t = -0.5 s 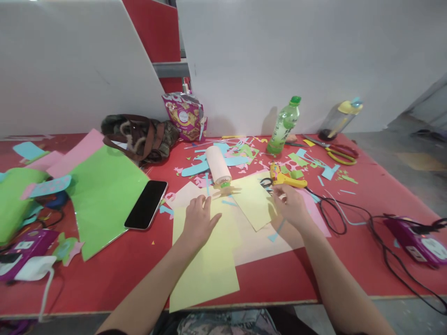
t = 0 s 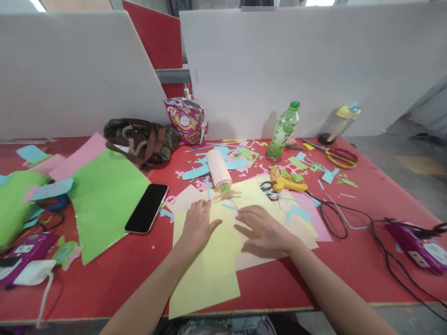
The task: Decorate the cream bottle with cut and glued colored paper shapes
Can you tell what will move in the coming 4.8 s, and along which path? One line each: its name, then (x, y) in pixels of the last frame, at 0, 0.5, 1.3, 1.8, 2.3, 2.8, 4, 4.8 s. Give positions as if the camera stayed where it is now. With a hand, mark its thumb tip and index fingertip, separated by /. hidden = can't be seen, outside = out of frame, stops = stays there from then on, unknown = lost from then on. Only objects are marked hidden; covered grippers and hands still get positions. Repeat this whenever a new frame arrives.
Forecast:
small yellow paper piece: (241, 223) (231, 224) (226, 223) (242, 223) (234, 218) (214, 197) (202, 197) (212, 194)
left hand: (220, 217)/(213, 201) (214, 209)/(212, 203) (208, 205)/(211, 211) (210, 203)/(224, 214) (227, 216)/(228, 208) (206, 200)/(205, 197) (197, 196)/(198, 196) (211, 201)/(206, 195)
right hand: (244, 241)/(237, 218) (237, 263)/(224, 232) (247, 222)/(244, 211) (250, 218)/(249, 217) (254, 214)/(243, 211) (241, 232)/(237, 215) (273, 200)/(266, 198) (272, 210)/(266, 208)

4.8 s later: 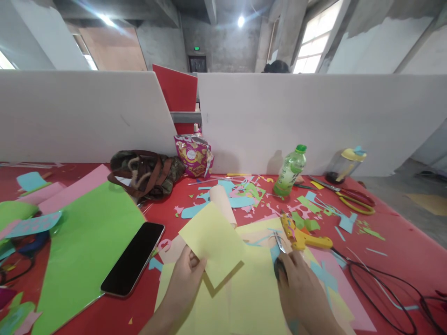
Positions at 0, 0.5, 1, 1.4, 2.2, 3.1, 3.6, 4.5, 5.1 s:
black-handled scissors: (281, 256) (281, 257) (279, 259) (277, 262) (252, 271) (248, 283) (248, 281) (250, 276) (250, 275)
small yellow paper piece: (212, 243) (221, 248) (217, 246) (214, 231) (229, 205) (235, 209) stops
left hand: (211, 254)/(205, 243) (213, 256)/(197, 232) (208, 258)/(208, 246) (206, 254)/(205, 238) (222, 231)/(222, 206) (226, 239)/(231, 210) (227, 241)/(232, 211) (223, 243)/(230, 212) (222, 242)/(229, 212)

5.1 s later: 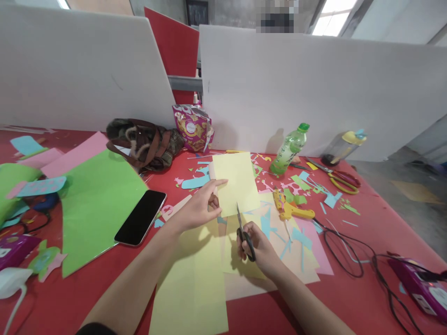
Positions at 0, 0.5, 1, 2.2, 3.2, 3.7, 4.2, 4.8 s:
black-handled scissors: (242, 234) (242, 233) (245, 233) (246, 231) (247, 233) (247, 233) (252, 230) (253, 229)
small yellow paper piece: (235, 183) (235, 183) (237, 185) (241, 191) (239, 197) (237, 197) (242, 200) (243, 200)
left hand: (220, 208)/(228, 183) (221, 208)/(227, 183) (222, 211)/(230, 185) (226, 215)/(236, 190) (224, 215)/(235, 190) (219, 218)/(234, 191) (232, 224)/(240, 192) (233, 224)/(242, 193)
right hand: (242, 239)/(246, 237) (240, 240)/(247, 236) (251, 237)/(248, 238) (248, 232)/(247, 237) (251, 234)/(248, 241) (256, 233)/(248, 242) (256, 231)/(248, 235) (253, 231)/(250, 234)

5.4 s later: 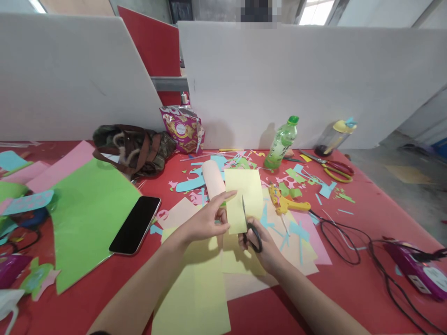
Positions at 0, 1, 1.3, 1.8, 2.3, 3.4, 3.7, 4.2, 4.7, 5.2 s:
black-handled scissors: (248, 228) (244, 229) (245, 229) (244, 231) (242, 232) (242, 233) (241, 234) (242, 235) (242, 233) (250, 229)
small yellow paper piece: (238, 199) (241, 200) (239, 203) (236, 205) (232, 206) (225, 210) (223, 211) (223, 213) (223, 214) (233, 204)
left hand: (228, 226)/(235, 193) (229, 212)/(229, 193) (233, 211)/(231, 198) (228, 210)/(229, 198) (222, 206)/(224, 198) (222, 207)/(225, 203) (221, 207)/(225, 204) (222, 211)/(225, 209) (223, 211)/(226, 209) (222, 191)/(223, 191)
right hand: (247, 228)/(246, 230) (244, 230)/(246, 234) (246, 231)/(246, 234) (245, 233)/(245, 236) (243, 235)/(246, 237) (243, 238)/(245, 240) (242, 238)/(246, 239) (243, 238)/(245, 238) (242, 237)/(246, 239) (248, 229)/(251, 235)

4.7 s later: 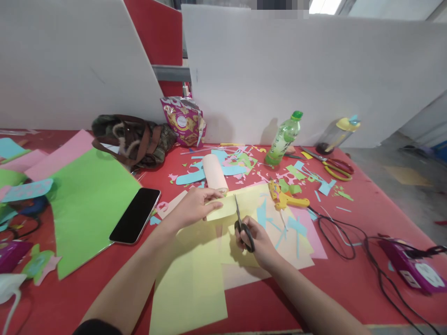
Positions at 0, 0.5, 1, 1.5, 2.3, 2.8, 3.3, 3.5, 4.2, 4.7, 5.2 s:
small yellow paper piece: (223, 207) (234, 198) (231, 202) (231, 203) (231, 204) (230, 203) (228, 199) (226, 196) (228, 200) (227, 199) (221, 199)
left hand: (224, 205)/(227, 203) (224, 184)/(224, 184) (240, 202)/(239, 217) (239, 207)/(237, 220) (239, 205)/(240, 219) (239, 204)/(239, 217) (235, 203)/(235, 215) (232, 200)/(232, 213) (238, 204)/(237, 214) (237, 205)/(234, 211) (228, 208)/(224, 215)
right hand: (241, 230)/(245, 232) (248, 222)/(251, 229) (247, 226)/(248, 230) (251, 226)/(247, 229) (247, 225)/(247, 229) (246, 225)/(249, 231) (245, 226)/(250, 231) (245, 227)/(249, 232) (250, 228)/(245, 230) (248, 227)/(245, 231) (242, 233)/(243, 236)

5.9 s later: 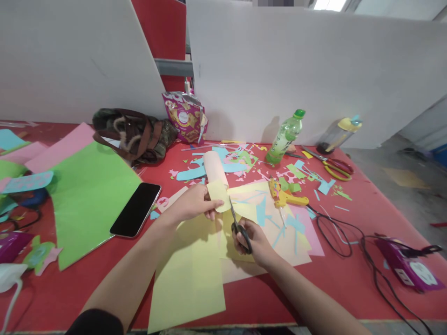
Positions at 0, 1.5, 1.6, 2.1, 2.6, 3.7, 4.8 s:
small yellow paper piece: (219, 196) (221, 199) (222, 199) (225, 202) (224, 201) (228, 207) (229, 208)
left hand: (224, 204)/(219, 212) (225, 202)/(226, 208) (225, 201)/(225, 208) (230, 206)/(227, 212) (230, 205)/(226, 212) (237, 210)/(231, 218) (240, 212)/(232, 220)

